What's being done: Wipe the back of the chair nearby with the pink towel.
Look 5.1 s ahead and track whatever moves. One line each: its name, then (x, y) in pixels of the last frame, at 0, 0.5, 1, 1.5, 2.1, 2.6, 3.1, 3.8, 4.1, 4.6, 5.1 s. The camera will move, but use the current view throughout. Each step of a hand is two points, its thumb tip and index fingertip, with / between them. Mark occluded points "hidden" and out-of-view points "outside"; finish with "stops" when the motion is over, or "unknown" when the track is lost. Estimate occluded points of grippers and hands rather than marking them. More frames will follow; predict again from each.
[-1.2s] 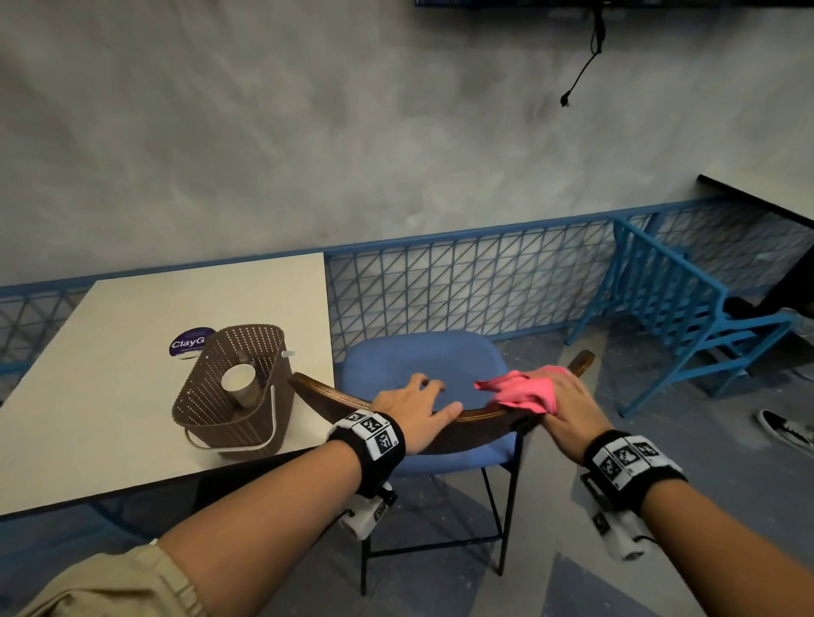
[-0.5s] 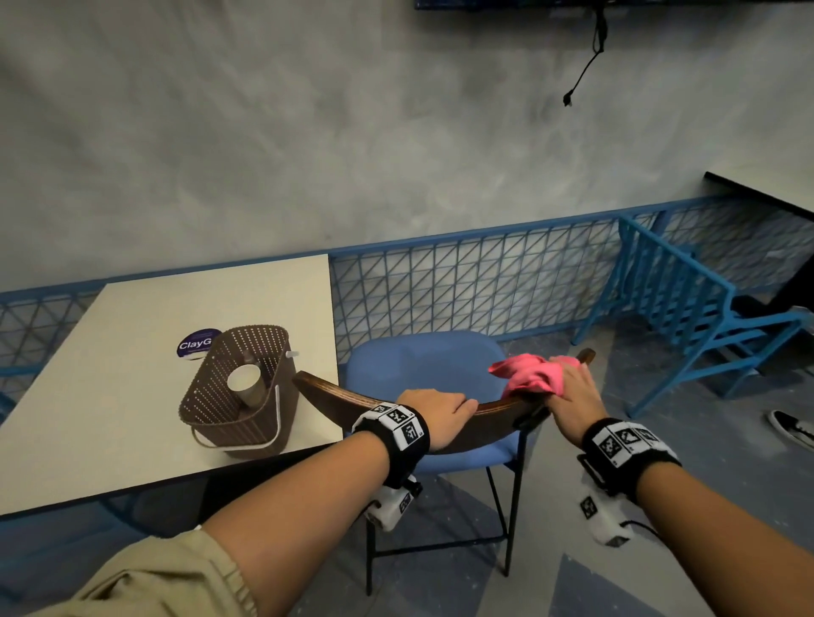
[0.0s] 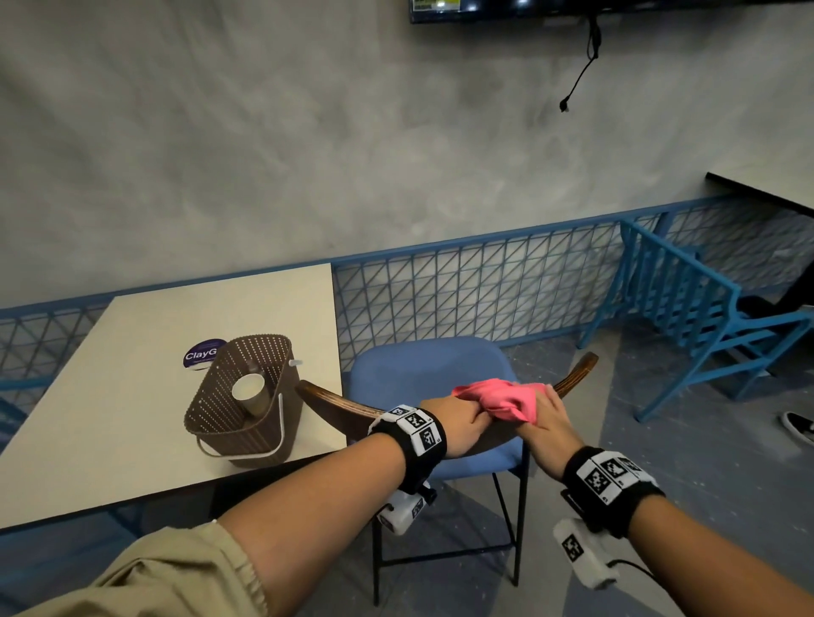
pink towel: (506, 398) (520, 382) (547, 372) (568, 344) (524, 392) (571, 344) (499, 408) (552, 356) (546, 358) (367, 387) (349, 405)
left hand: (488, 411)/(476, 421) (501, 426)/(482, 429) (500, 424)/(480, 431) (498, 416)/(477, 426) (493, 418)/(491, 415) (495, 407)/(479, 429) (501, 401)/(483, 431) (416, 411)/(398, 425) (389, 412)/(366, 423) (367, 402)/(367, 368) (326, 397)/(327, 385)
right hand: (511, 415)/(488, 407) (512, 401)/(487, 399) (555, 373)/(533, 381) (569, 363)/(549, 356) (529, 411)/(500, 393) (575, 357)/(576, 375) (485, 439)/(487, 396) (564, 356)/(557, 361) (556, 366)/(528, 364) (358, 403)/(355, 404) (363, 436)/(332, 403)

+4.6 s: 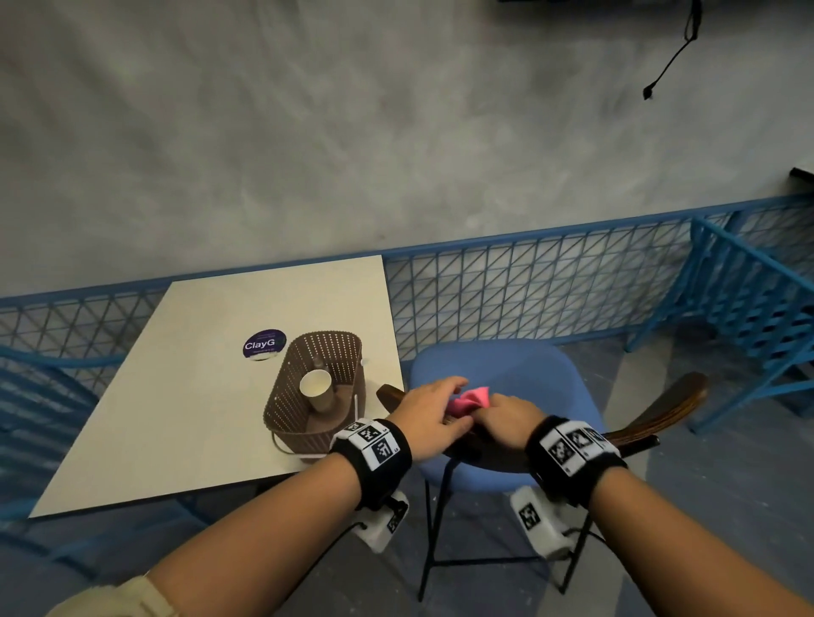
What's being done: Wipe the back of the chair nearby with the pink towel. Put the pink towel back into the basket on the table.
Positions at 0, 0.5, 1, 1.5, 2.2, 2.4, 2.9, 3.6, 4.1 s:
pink towel: (468, 401) (454, 420) (628, 418) (668, 389) (496, 437) (474, 429) (412, 465) (309, 418) (304, 408)
left hand: (467, 415)/(462, 379) (417, 406)/(412, 391) (436, 400)/(421, 404) (431, 401)/(419, 403) (428, 403)/(421, 387) (429, 430)/(417, 390) (381, 477)/(387, 450) (283, 419)/(270, 403) (281, 405)/(289, 408)
right hand: (462, 417)/(453, 417) (470, 454)/(437, 417) (647, 441)/(625, 414) (663, 413)/(647, 387) (518, 479)/(494, 430) (495, 474)/(462, 435) (416, 446)/(400, 427) (330, 414)/(335, 384) (323, 400)/(316, 402)

